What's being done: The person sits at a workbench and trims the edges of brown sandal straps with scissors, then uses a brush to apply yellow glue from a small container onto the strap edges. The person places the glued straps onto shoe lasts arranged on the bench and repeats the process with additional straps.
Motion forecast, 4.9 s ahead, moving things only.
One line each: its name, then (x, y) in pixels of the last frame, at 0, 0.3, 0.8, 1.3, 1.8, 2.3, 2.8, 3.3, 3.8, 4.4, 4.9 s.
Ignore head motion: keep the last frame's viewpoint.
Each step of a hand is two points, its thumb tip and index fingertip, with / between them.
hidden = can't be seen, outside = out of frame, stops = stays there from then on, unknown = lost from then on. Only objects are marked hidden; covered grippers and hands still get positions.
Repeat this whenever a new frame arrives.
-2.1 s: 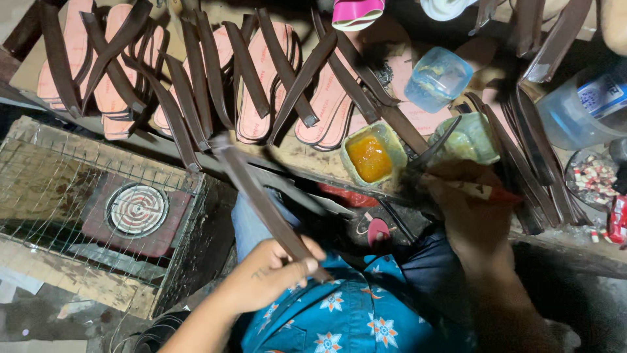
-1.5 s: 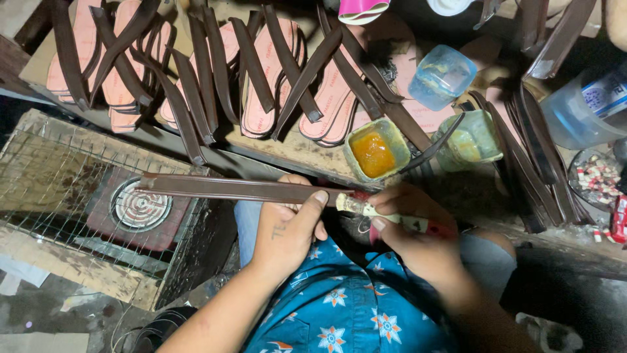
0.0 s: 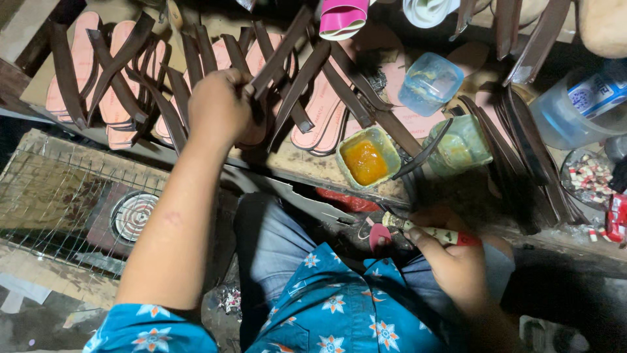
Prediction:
glue brush with red-tipped handle: (429, 232) (430, 233) (432, 232) (474, 200) (510, 173) (503, 175) (505, 177) (426, 241) (420, 168) (376, 158) (434, 168)
brown sandal strap: (281, 51) (260, 62) (258, 81) stops
bunch of brown sandal straps: (506, 157) (506, 157) (506, 157) (506, 157) (511, 148) (505, 148) (504, 148) (385, 199) (284, 237) (293, 252) (300, 252)
left hand: (247, 92)/(247, 85) (231, 95)/(230, 93) (230, 95)/(231, 84) (269, 193)/(271, 186) (277, 224)/(279, 216) (288, 228)/(290, 220) (299, 230)/(303, 223) (348, 243)/(346, 202) (301, 199)/(305, 187) (304, 217)/(313, 207) (300, 207)/(323, 214)
right hand: (415, 233)/(415, 225) (416, 235)/(415, 230) (417, 234)/(421, 228) (528, 204)/(534, 193) (499, 185)/(510, 172) (493, 193)/(509, 182) (495, 192)/(514, 184) (410, 256)/(413, 240) (416, 174)/(405, 167) (371, 167)/(372, 158) (434, 169)/(429, 162)

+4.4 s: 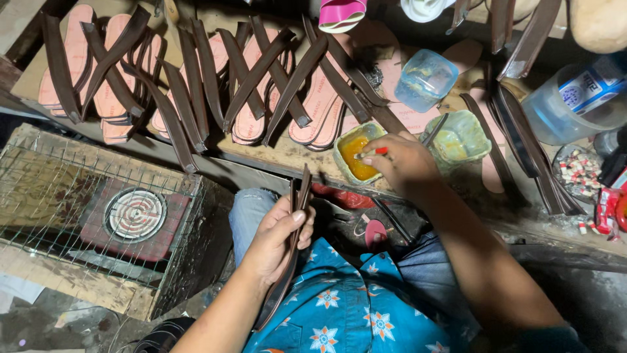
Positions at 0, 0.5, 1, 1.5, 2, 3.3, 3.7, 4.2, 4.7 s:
glue brush with red-tipped handle: (372, 153) (430, 163) (409, 203) (403, 206) (392, 221) (386, 221) (398, 213) (390, 219) (471, 222)
bunch of brown sandal straps: (291, 245) (297, 245) (308, 240) (307, 239) (312, 206) (291, 212) (290, 207) (333, 228) (290, 220)
brown sandal strap: hidden hidden hidden hidden hidden (263, 165) (271, 159) (357, 158) (441, 123)
left hand: (301, 212)/(311, 202) (297, 201)/(320, 209) (334, 226)/(345, 209) (327, 223)/(343, 206) (336, 213)/(332, 202) (306, 182)/(307, 179) (312, 187)/(312, 183) (347, 233)/(349, 217) (301, 216)/(305, 205)
right hand: (367, 162)/(368, 153) (429, 163)/(424, 157) (388, 210)/(398, 202) (387, 212)/(389, 204) (378, 214)/(373, 208) (367, 218)/(369, 212) (381, 214)/(381, 209) (377, 226)/(372, 207) (436, 212)/(452, 189)

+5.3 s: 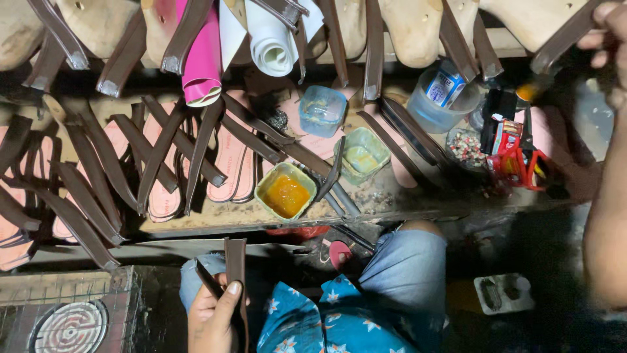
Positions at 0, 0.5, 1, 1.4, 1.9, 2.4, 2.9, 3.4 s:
glue brush with red-tipped handle: (428, 181) (468, 135) (515, 79) (310, 184) (326, 171) (349, 217) (339, 233) (330, 224)
bunch of brown sandal straps: (236, 294) (239, 297) (248, 286) (270, 254) (268, 247) (259, 276) stops
left hand: (236, 286)/(237, 281) (239, 289)/(241, 284) (268, 289)/(260, 277) (289, 252)/(279, 225) (270, 240)/(273, 222) (268, 260)/(282, 243) (272, 263)/(286, 242) (269, 266)/(280, 242)

